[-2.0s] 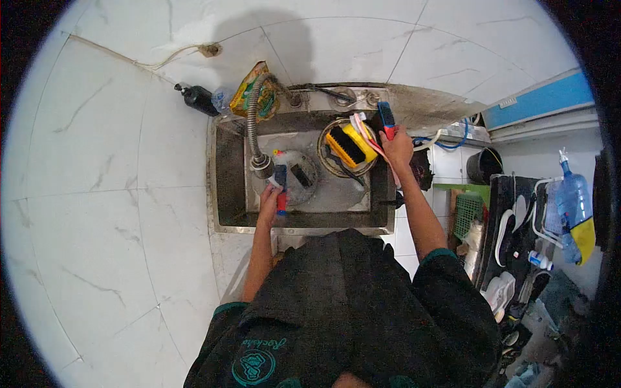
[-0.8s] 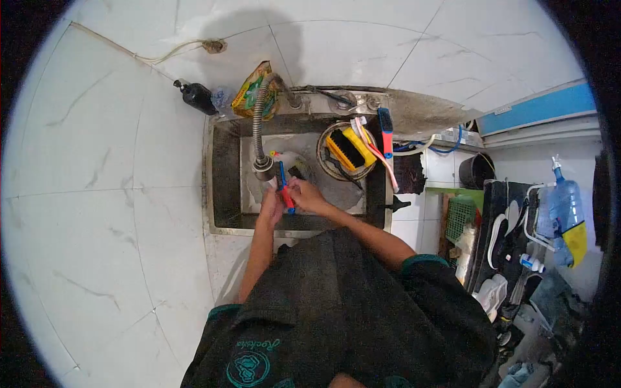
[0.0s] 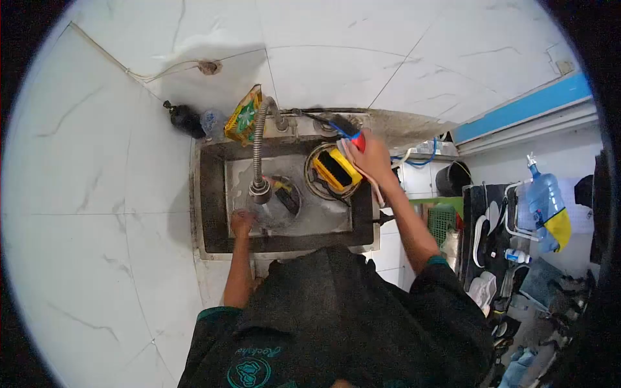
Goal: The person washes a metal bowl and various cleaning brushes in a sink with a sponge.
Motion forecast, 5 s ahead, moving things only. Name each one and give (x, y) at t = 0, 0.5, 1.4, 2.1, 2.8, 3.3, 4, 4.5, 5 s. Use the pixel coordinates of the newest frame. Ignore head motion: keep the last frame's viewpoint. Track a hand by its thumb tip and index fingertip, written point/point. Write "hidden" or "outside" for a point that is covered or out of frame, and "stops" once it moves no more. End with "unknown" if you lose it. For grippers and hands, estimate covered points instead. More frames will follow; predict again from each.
red and blue handled brush: (352, 134) (322, 127) stops
metal bowl: (273, 202) (275, 205) (275, 198) (255, 201) (255, 198) (279, 206) stops
blue scrub brush with black bristles: (286, 201) (286, 201) hidden hidden (262, 191) (294, 201) (308, 218) (302, 215) (269, 209)
orange and yellow handled brush: (278, 185) (278, 185) (278, 185) (275, 171) (290, 170) (301, 181) (287, 197) (268, 200) (244, 203)
left hand: (250, 214)/(243, 213) (258, 210)/(247, 208) (251, 217)/(248, 211) (249, 218)/(234, 199) (252, 210)/(242, 199) (255, 208)/(253, 204) (290, 212)/(282, 204) (272, 207)/(275, 205) (258, 211)/(261, 208)
right hand: (349, 144)/(360, 137) (326, 133)/(325, 117) (273, 208)/(281, 185) (247, 198)/(270, 180) (254, 193)/(274, 177) (286, 206)/(297, 190) (299, 217)/(306, 203) (292, 210)/(293, 205) (261, 210)/(267, 202)

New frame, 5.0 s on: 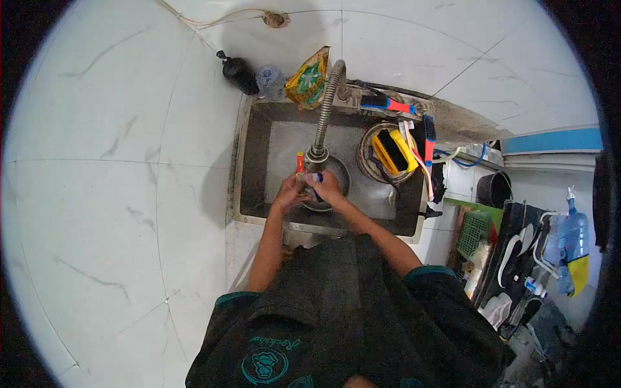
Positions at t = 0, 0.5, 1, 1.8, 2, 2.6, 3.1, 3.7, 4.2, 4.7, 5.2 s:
metal bowl: (325, 181) (325, 181) (325, 181) (323, 183) (320, 182) (310, 149) (303, 159) (312, 171) (321, 170) (322, 171) (332, 170)
blue scrub brush with black bristles: (315, 179) (321, 178) (312, 185) (302, 191) (291, 192) (292, 182) (287, 194) hidden hidden (302, 184) (328, 173)
orange and yellow handled brush: (300, 169) (300, 163) (300, 158) (294, 168) (281, 169) (274, 162) (271, 149) (262, 158) (275, 155) (274, 163) (298, 158)
left hand: (304, 179)/(307, 176) (312, 173)/(322, 177) (305, 163)/(318, 161) (298, 171)/(305, 176) (291, 172)/(291, 179) (289, 164)/(284, 166) (275, 164)/(267, 149) (287, 169)/(275, 156) (305, 165)/(291, 152) (291, 165)/(284, 156) (322, 160)/(310, 154)
right hand: (308, 179)/(315, 171) (316, 174)/(324, 163) (315, 173)/(327, 160) (340, 182)/(353, 173) (340, 182)/(343, 166) (344, 159)/(340, 137) (337, 167)/(333, 151) (350, 178)/(361, 154) (332, 204)/(349, 159) (346, 183)/(352, 166) (356, 183)/(362, 163)

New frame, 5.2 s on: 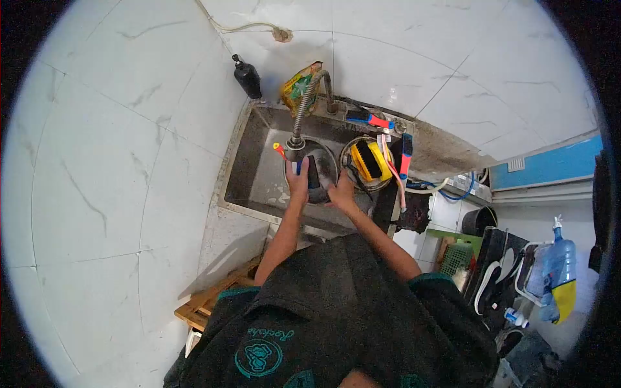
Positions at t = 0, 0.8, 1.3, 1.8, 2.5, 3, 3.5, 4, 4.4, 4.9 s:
metal bowl: (312, 172) (304, 176) (284, 179) (276, 179) (275, 179) (261, 180) (294, 186) (333, 192) (358, 187) (355, 187)
blue scrub brush with black bristles: (308, 172) (281, 187) hidden hidden hidden hidden hidden (260, 186) (277, 178) (278, 182)
orange and yellow handled brush: (282, 153) (265, 161) (245, 164) (237, 166) (233, 161) (215, 159) (257, 157) (251, 164) (267, 156) (270, 155)
left hand: (303, 159)/(294, 154) (283, 176)/(275, 163) (255, 175)/(256, 170) (248, 176)/(250, 169) (246, 174)/(246, 167) (238, 174)/(232, 167) (270, 176)/(271, 168) (253, 171)/(258, 167) (268, 163)/(276, 162) (274, 165)/(279, 168)

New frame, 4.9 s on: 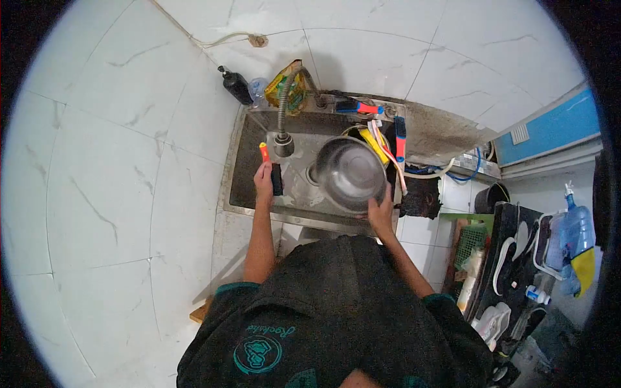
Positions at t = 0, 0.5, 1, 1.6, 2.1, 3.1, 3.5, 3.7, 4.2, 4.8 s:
metal bowl: (350, 175) (304, 171) (305, 165) (302, 165) (302, 165) (305, 169) (305, 170) (305, 171) (309, 177) (280, 157)
blue scrub brush with black bristles: (276, 179) (257, 186) (254, 187) stops
orange and yellow handled brush: (265, 155) (238, 173) (234, 177) (232, 178) stops
left hand: (269, 164)/(276, 166) (257, 180)/(254, 177) (254, 181)/(250, 178) stops
right hand: (370, 198)/(378, 180) (322, 184)/(319, 181) (322, 178)/(320, 176) (322, 180)/(321, 173) (321, 180)/(320, 174) (324, 185)/(321, 183) (324, 184)/(321, 184) (323, 185)/(320, 184) (327, 190)/(324, 190) (290, 156)/(291, 158)

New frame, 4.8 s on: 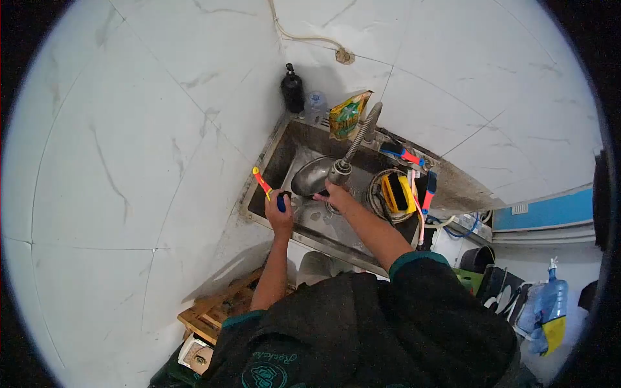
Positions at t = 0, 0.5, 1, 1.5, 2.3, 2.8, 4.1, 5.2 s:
metal bowl: (314, 178) (326, 194) (336, 188) (335, 189) (335, 189) (330, 180) (332, 179) (329, 192)
orange and yellow handled brush: (264, 185) (266, 184) (266, 183) (266, 184) (266, 184) (266, 184) (269, 184) (282, 182)
left hand: (287, 196)/(281, 191) (287, 193)/(283, 189) (288, 195)/(283, 190) (287, 194)/(283, 190) (287, 194)/(283, 189) (287, 194)/(283, 190) (291, 195)/(286, 191) (298, 195)/(294, 189)
right hand: (326, 180)/(324, 181) (341, 212)/(336, 211) (347, 209)/(343, 206) (347, 209)/(344, 207) (348, 209)/(346, 203) (342, 194)/(351, 184) (343, 200)/(340, 195) (346, 208)/(348, 197)

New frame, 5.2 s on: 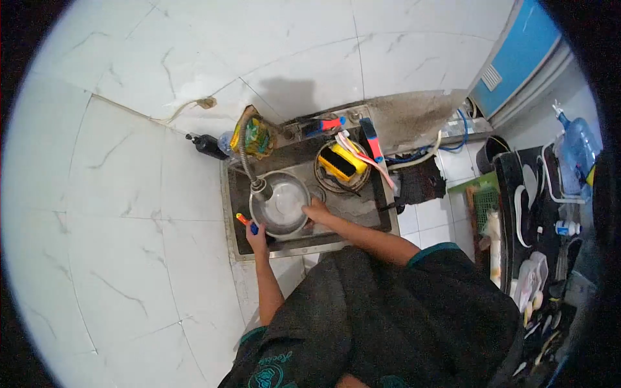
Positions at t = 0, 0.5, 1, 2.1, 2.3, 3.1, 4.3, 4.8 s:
metal bowl: (280, 204) (282, 198) (282, 198) (282, 198) (281, 199) (296, 196) (288, 209) (287, 208)
blue scrub brush with black bristles: (254, 228) (252, 228) (254, 222) (259, 223) (257, 226) (246, 246) (250, 238) (254, 235)
orange and yellow handled brush: (244, 220) (238, 224) (240, 220) (242, 222) (241, 226) (229, 238) (229, 232) (233, 231)
left hand: (262, 222)/(258, 219) (257, 221)/(250, 220) (262, 215)/(255, 215) (264, 216)/(255, 219) (263, 219)/(255, 222) (248, 234)/(245, 238) (253, 230)/(246, 229) (259, 228)/(249, 228)
right hand: (302, 208)/(302, 196) (475, 47)/(482, 38) unknown

